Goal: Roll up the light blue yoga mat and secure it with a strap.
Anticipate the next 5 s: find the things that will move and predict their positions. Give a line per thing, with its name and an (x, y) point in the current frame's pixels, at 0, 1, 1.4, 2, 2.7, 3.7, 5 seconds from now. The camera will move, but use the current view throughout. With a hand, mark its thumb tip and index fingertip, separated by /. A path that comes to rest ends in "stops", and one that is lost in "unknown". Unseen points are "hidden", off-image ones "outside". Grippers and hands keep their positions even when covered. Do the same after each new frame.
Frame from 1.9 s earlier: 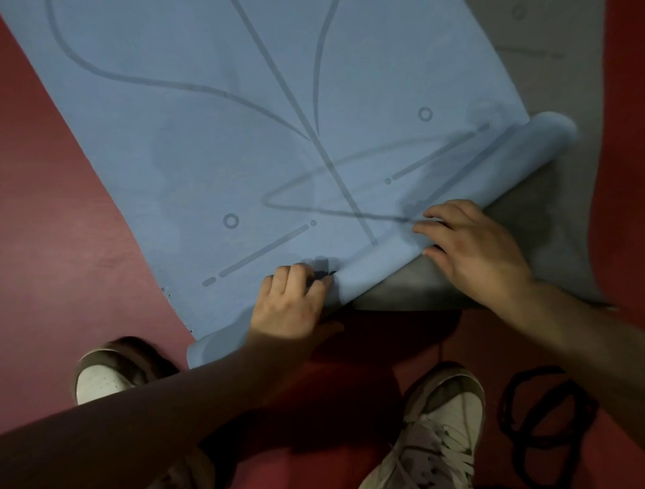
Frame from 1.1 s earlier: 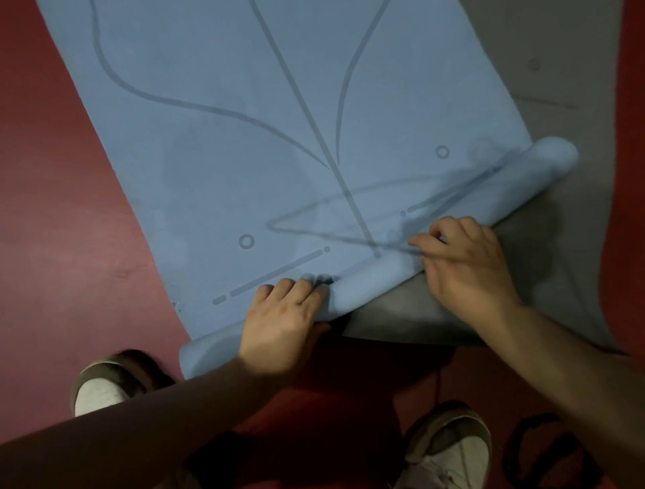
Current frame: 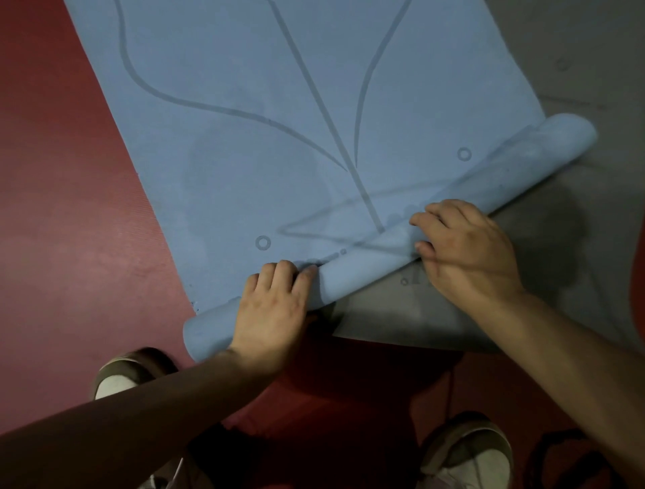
light blue yoga mat: (328, 146) (320, 134) (313, 153) (313, 159) (306, 134) (299, 108) (286, 134)
left hand: (310, 322)/(302, 268) (304, 297)/(290, 256) (273, 332)/(271, 282) (278, 323)/(272, 282) (272, 301)/(258, 269) (277, 304)/(249, 246) (224, 316)/(225, 266)
right hand: (426, 243)/(419, 223) (397, 249)/(406, 208) (369, 299)/(383, 249) (372, 296)/(373, 248) (359, 264)/(363, 230) (366, 244)/(367, 191) (321, 284)/(332, 229)

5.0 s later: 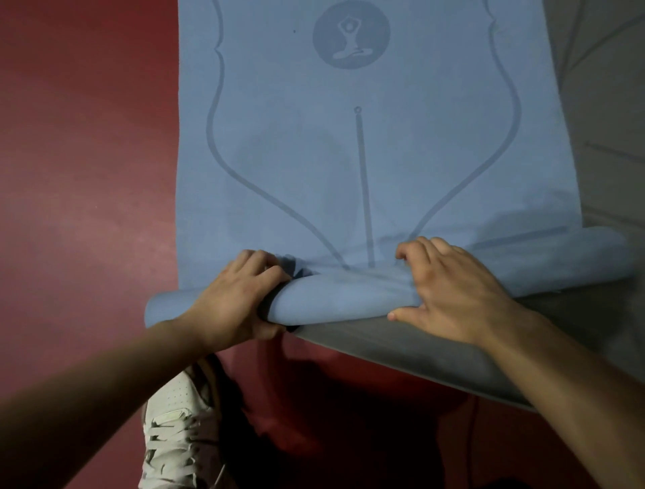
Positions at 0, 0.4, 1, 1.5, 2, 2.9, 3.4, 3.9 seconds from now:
light blue yoga mat: (373, 166) (370, 168) (372, 161) (372, 160) (372, 170) (375, 160) (374, 155) (372, 151)
left hand: (282, 331)/(289, 282) (288, 324)/(291, 274) (303, 325)/(280, 260) (286, 298)/(280, 254) (280, 319)/(280, 260) (277, 291)/(269, 253) (280, 284)/(263, 242) (271, 279)/(259, 228)
right hand: (385, 319)/(400, 264) (387, 306)/(403, 268) (388, 269)/(397, 244) (396, 290)/(407, 242) (380, 323)/(395, 266) (382, 286)/(393, 242) (387, 261)/(403, 226) (389, 274)/(402, 215)

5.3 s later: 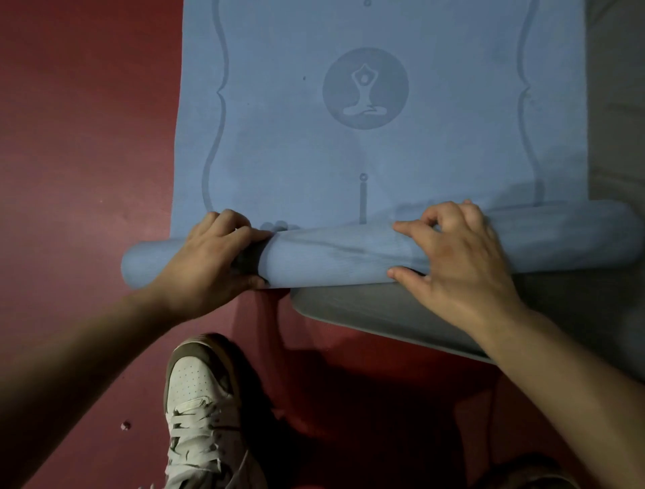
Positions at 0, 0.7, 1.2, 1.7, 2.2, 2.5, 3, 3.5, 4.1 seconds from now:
light blue yoga mat: (380, 151) (381, 138) (381, 147) (379, 164) (380, 161) (381, 156) (382, 152) (383, 152) (383, 168)
left hand: (271, 284)/(270, 234) (267, 293)/(255, 221) (269, 282)/(255, 232) (261, 316)/(251, 258) (258, 299)/(255, 246) (254, 277)/(250, 233) (261, 292)/(242, 225) (254, 279)/(241, 232) (260, 308)/(253, 259)
right hand: (390, 270)/(401, 224) (398, 275)/(402, 206) (396, 280)/(402, 221) (390, 309)/(406, 254) (393, 284)/(400, 242) (393, 257)/(400, 230) (394, 289)/(401, 215) (392, 285)/(397, 220) (400, 315)/(406, 247)

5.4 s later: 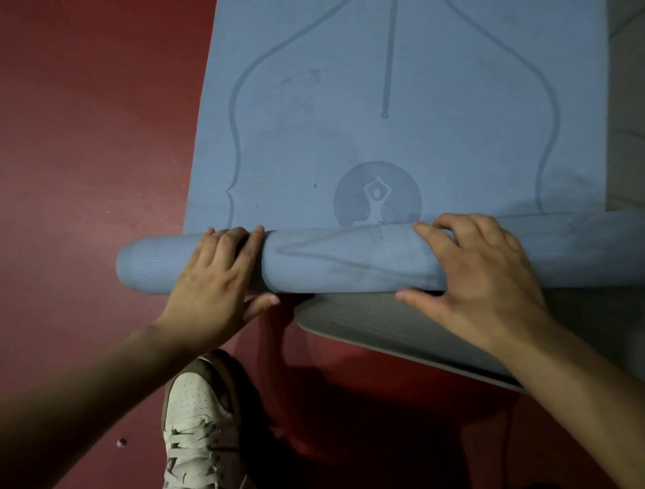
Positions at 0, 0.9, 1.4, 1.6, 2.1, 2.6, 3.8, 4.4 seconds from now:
light blue yoga mat: (398, 161) (401, 188) (400, 183) (400, 180) (400, 171) (402, 160) (408, 174) (407, 166)
left hand: (280, 291)/(254, 231) (266, 340)/(252, 279) (269, 325)/(258, 258) (270, 314)/(258, 260) (259, 275)/(254, 244) (269, 288)/(250, 222) (251, 317)/(253, 254) (243, 283)/(242, 238)
right hand: (396, 292)/(423, 227) (426, 341)/(430, 275) (413, 326)/(421, 251) (412, 316)/(423, 253) (416, 276)/(427, 233) (413, 291)/(424, 212) (407, 315)/(420, 246) (410, 279)/(427, 235)

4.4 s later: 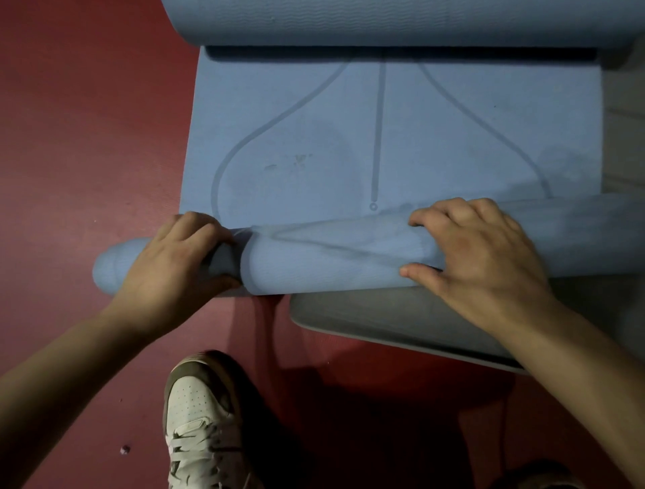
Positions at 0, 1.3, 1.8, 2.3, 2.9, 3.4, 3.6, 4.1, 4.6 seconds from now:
light blue yoga mat: (391, 156) (396, 177) (397, 172) (401, 166) (395, 157) (404, 152) (403, 155) (397, 220) (402, 202)
left hand: (235, 284)/(231, 239) (244, 337)/(237, 264) (253, 317)/(244, 249) (256, 302)/(244, 242) (236, 262)/(234, 223) (253, 273)/(237, 204) (253, 272)/(241, 208) (239, 332)/(239, 255) (249, 309)/(245, 240)
right hand: (401, 270)/(415, 225) (454, 319)/(431, 267) (445, 321)/(434, 260) (448, 299)/(424, 243) (439, 265)/(417, 215) (424, 250)/(420, 190) (431, 238)/(423, 191) (431, 334)/(416, 257) (425, 323)/(419, 254)

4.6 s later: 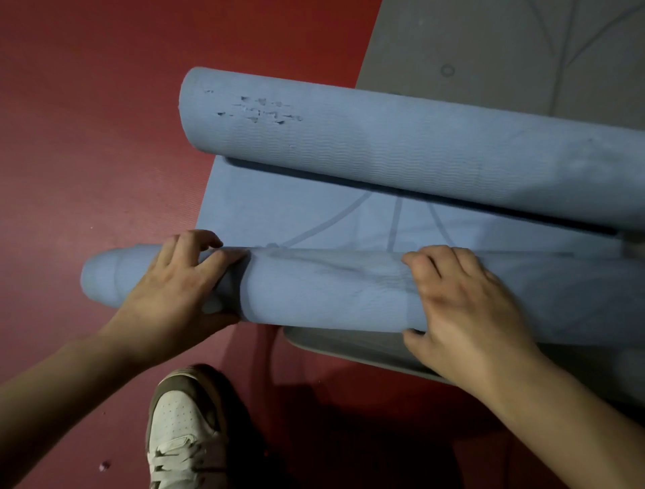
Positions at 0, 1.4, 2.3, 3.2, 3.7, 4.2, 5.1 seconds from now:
light blue yoga mat: (398, 222) (386, 279) (398, 229) (397, 278) (409, 224) (408, 225) (417, 251)
left hand: (241, 323)/(240, 253) (256, 367)/(252, 285) (274, 323)/(265, 247) (271, 376)/(274, 282) (283, 276)/(286, 251) (301, 308)/(280, 234) (292, 369)/(298, 277)
right hand: (418, 344)/(414, 274) (409, 391)/(405, 300) (416, 293)/(430, 209) (425, 391)/(424, 249) (432, 281)/(457, 172) (439, 346)/(436, 234) (475, 353)/(466, 205)

